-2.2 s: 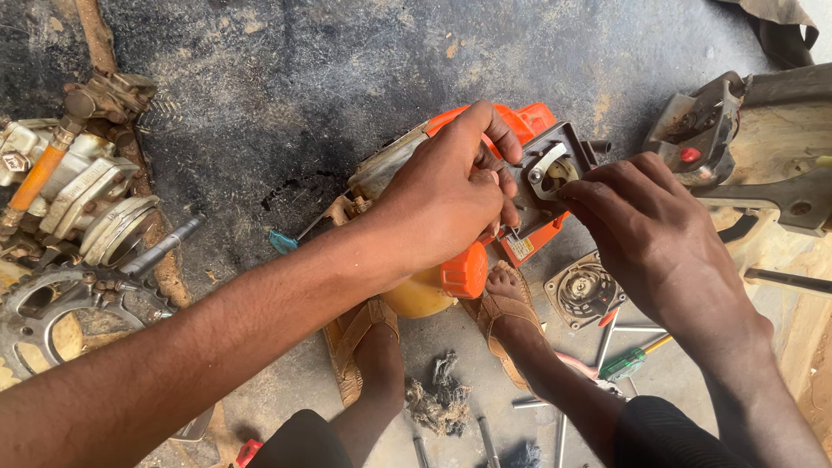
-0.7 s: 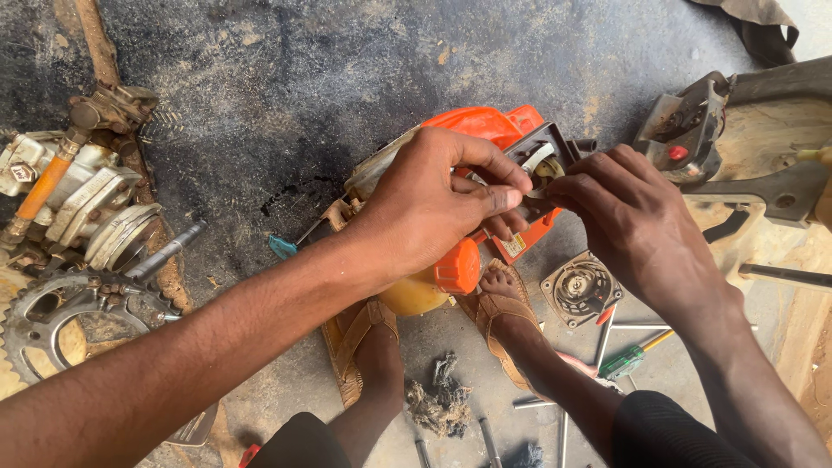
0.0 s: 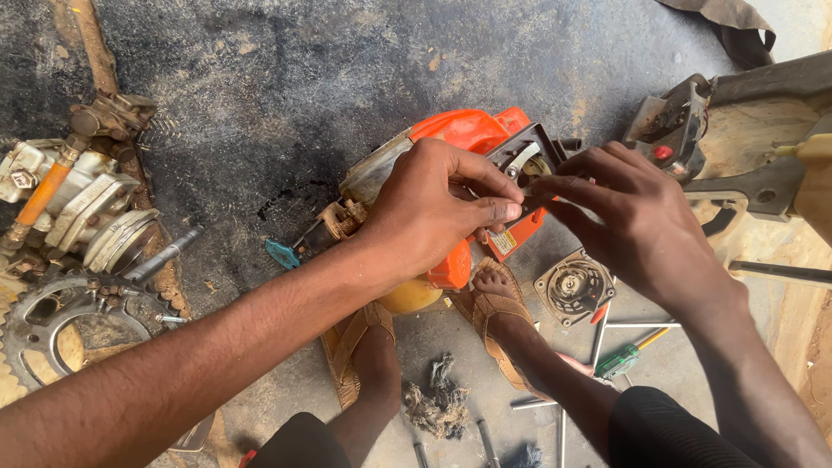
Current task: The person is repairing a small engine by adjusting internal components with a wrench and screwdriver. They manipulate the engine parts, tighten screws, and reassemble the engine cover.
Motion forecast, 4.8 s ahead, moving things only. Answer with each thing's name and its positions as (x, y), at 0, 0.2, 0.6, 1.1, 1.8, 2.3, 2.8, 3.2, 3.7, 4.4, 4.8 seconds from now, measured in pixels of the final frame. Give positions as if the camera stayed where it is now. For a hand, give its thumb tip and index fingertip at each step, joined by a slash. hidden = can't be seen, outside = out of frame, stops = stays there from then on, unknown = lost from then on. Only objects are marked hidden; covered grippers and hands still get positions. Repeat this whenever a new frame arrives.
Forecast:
left hand: (516, 213)/(519, 199) (520, 215)/(519, 205) (511, 208)/(517, 196) (521, 197)/(522, 181) (492, 179)/(481, 163) (490, 180)/(476, 169) (484, 172)/(476, 177) (484, 172)/(476, 180) (482, 173)/(474, 183) (479, 171)/(474, 185) (492, 209)/(473, 205)
right hand: (552, 214)/(543, 193) (551, 195)/(559, 184) (558, 193)/(566, 186) (535, 208)/(537, 188) (529, 184)/(532, 171) (535, 184)/(521, 166) (552, 203)/(516, 174) (551, 204)/(507, 176) (544, 198)/(512, 173) (522, 195)/(523, 168) (545, 200)/(524, 183)

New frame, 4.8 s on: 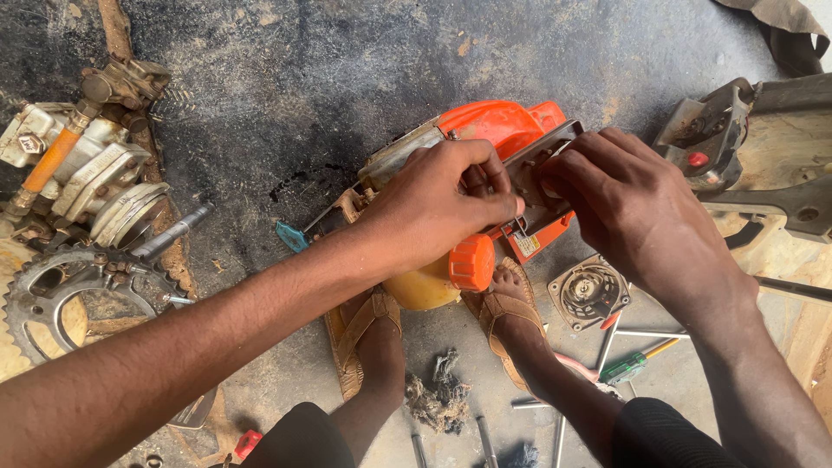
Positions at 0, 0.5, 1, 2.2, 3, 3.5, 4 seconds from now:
small orange engine with yellow fuel tank: (463, 204) (460, 202) (445, 179) (445, 179) (433, 218) (449, 267) (486, 430)
metal T-handle socket wrench: (560, 436) (560, 436) (560, 436) outside (697, 17) (690, 9) outside
left hand: (519, 209)/(498, 204) (507, 234)/(491, 204) (481, 196)/(466, 184) (788, 359)/(798, 311) (592, 231)/(602, 207) (596, 227)/(602, 214) outside
right hand: (574, 202)/(555, 183) (548, 207)/(535, 171) (651, 332)/(672, 297) unknown

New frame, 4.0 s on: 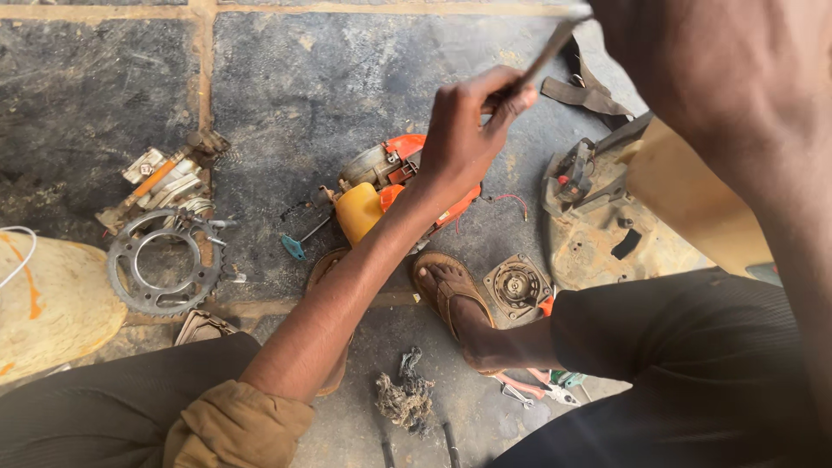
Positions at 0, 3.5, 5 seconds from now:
metal T-handle socket wrench: (546, 55) (517, 62) hidden
left hand: (532, 95)/(529, 94) (447, 195)/(441, 162) (437, 197)/(428, 178)
right hand: outside/(646, 8) (558, 28)/(552, 37) unknown

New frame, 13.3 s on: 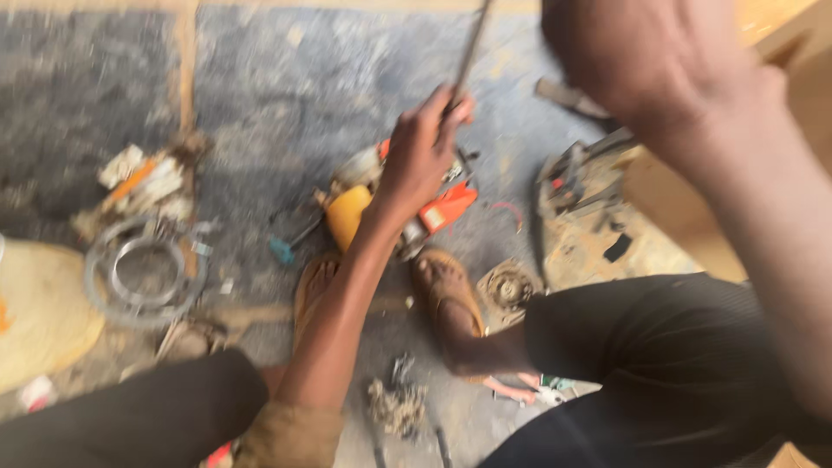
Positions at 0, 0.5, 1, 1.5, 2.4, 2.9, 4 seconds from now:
metal T-handle socket wrench: (473, 45) (455, 47) (462, 62) (493, 74) (514, 72) (475, 47) (463, 65)
left hand: (462, 105)/(465, 100) (444, 111)/(445, 109) (452, 116)/(450, 113) (448, 142)/(453, 141) (419, 181)/(408, 150) (416, 181)/(406, 151) (408, 185)/(401, 156)
right hand: (595, 25)/(578, 13) (490, 16)/outside outside outside/(479, 8) outside outside outside

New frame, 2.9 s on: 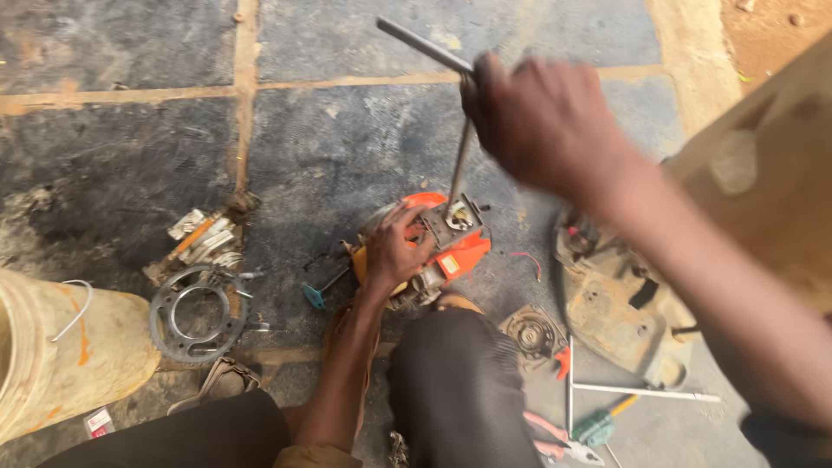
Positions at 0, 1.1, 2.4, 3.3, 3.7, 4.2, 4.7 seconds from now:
metal T-handle socket wrench: (464, 143) (452, 159) (457, 181) (448, 187) (456, 184) (449, 179) (468, 171)
right hand: (474, 110)/(503, 91) (451, 95)/(461, 77) (458, 98)/(455, 85) (446, 129)/(431, 154) (474, 142)/(482, 130) (466, 93)/(461, 81) (499, 102)/(503, 75)

